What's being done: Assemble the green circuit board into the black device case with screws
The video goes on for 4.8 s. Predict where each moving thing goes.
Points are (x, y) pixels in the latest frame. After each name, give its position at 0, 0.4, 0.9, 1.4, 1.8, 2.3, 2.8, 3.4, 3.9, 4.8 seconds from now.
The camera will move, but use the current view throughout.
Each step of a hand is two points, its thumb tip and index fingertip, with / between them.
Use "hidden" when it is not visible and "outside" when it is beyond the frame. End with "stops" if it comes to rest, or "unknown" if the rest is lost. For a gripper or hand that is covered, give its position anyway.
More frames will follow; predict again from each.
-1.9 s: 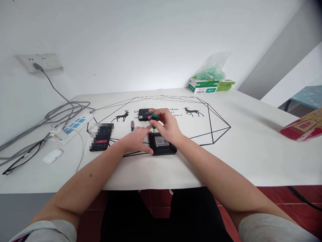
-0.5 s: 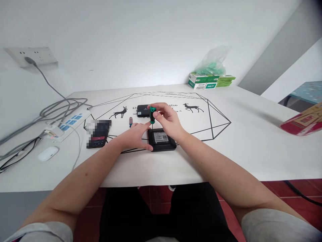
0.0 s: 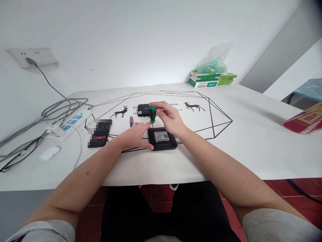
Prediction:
green and black screwdriver: (152, 116) (152, 115) (157, 110) (177, 114) (179, 115) (182, 118) stops
black device case: (163, 138) (162, 138) (163, 138) (165, 138) (166, 138) (159, 123) (166, 125) (165, 111) stops
black device case: (145, 110) (145, 110) (145, 110) (145, 110) (145, 110) (145, 110) (145, 110) (145, 110) (145, 110) (142, 121)
left hand: (154, 150)/(153, 127) (154, 149)/(153, 127) (155, 150)/(156, 124) (165, 156)/(165, 132) (167, 151)/(168, 130) (164, 131)/(146, 104) (152, 125)/(149, 112) (145, 123)/(137, 117) (141, 122)/(136, 115) (137, 114)/(138, 113)
right hand: (156, 108)/(149, 106) (155, 110)/(149, 106) (155, 111)/(158, 100) (176, 117)/(176, 113) (175, 115)/(176, 113) (159, 135)/(151, 106) (168, 136)/(158, 118) (166, 118)/(160, 110) (161, 114)/(156, 107) (138, 128)/(140, 118)

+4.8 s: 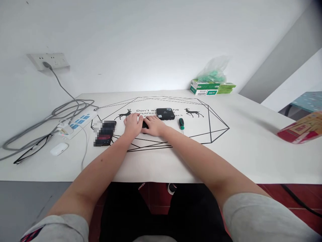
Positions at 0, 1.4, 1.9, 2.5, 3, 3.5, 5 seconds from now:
green and black screwdriver: (181, 124) (179, 124) (171, 108) (170, 114) stops
black device case: (144, 124) (162, 136) stops
left hand: (140, 117)/(141, 116) (165, 147)/(166, 129) (164, 146)/(164, 128) (165, 145)/(164, 128) (165, 145)/(164, 129) (165, 145)/(164, 129) (155, 151)/(153, 125)
right hand: (140, 130)/(143, 121) (174, 124)/(177, 118) (168, 110)/(171, 100) (165, 109)/(169, 107) (173, 106)/(167, 104) (169, 108)/(166, 108) (166, 110)/(169, 105)

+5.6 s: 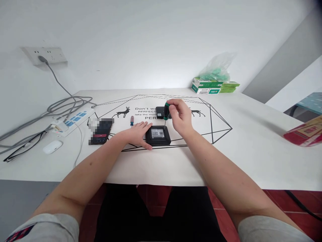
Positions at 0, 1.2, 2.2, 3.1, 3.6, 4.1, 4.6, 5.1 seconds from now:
black device case: (158, 135) (158, 136) (158, 136) (158, 135) (158, 135) (166, 140) stops
left hand: (153, 151)/(151, 123) (153, 151)/(151, 123) (153, 150)/(151, 123) (148, 125)/(148, 129) (152, 140)/(151, 127) (160, 153)/(159, 131) (160, 155)/(159, 127) unknown
right hand: (169, 107)/(167, 105) (161, 110)/(169, 105) (166, 108)/(169, 101) (167, 106)/(174, 100) (166, 107)/(170, 101) (161, 111)/(164, 105) (163, 113)/(159, 105) (165, 111)/(162, 109)

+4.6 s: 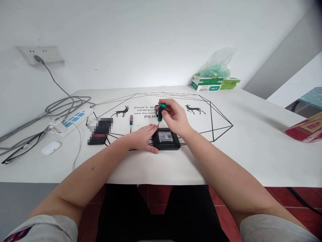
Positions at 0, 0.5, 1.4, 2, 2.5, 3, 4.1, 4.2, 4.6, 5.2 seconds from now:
green and black screwdriver: (161, 113) (161, 112) (159, 112) (162, 113) (160, 113) (164, 110) (164, 113) (161, 115) (158, 118) (158, 119)
right hand: (162, 112)/(158, 103) (164, 110)/(161, 107) (165, 108)/(160, 105) (165, 108)/(160, 103) (158, 112)/(162, 104) (162, 108)/(167, 101) (161, 109)/(165, 103) (159, 112)/(163, 105) (155, 116)/(159, 109) (155, 117)/(158, 110)

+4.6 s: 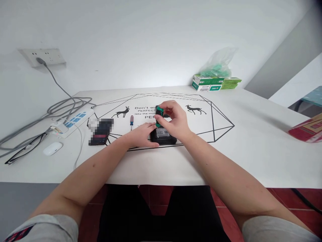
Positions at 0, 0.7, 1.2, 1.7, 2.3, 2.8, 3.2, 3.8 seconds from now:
right hand: (156, 116)/(159, 109) (156, 116)/(158, 110) (161, 112)/(155, 113) (156, 117)/(161, 110) (160, 112)/(155, 113) (158, 114)/(154, 109) (160, 111)/(156, 111) (159, 115)/(155, 110)

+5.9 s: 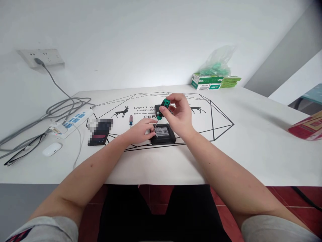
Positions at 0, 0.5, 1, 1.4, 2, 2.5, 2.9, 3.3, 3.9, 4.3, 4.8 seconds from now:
green and black screwdriver: (163, 110) (173, 107) (183, 114) (182, 116) (181, 120) stops
small red and blue screwdriver: (131, 121) (131, 118) (132, 116) (132, 114) (136, 112) (134, 113) (135, 112) (134, 112) (134, 112) (136, 111) (143, 113)
left hand: (156, 135)/(154, 135) (138, 122)/(140, 124) (134, 121)/(131, 119) (133, 116)/(132, 119) (138, 108)/(134, 111) (140, 109)/(132, 112) (139, 110)/(130, 110) (137, 110)/(130, 100) (138, 111)/(130, 100) (142, 115)/(134, 99) (146, 119)/(141, 101)
right hand: (160, 108)/(166, 101) (171, 102)/(175, 96) (180, 113)/(178, 110) (167, 121)/(166, 116) (158, 144)/(150, 126) stops

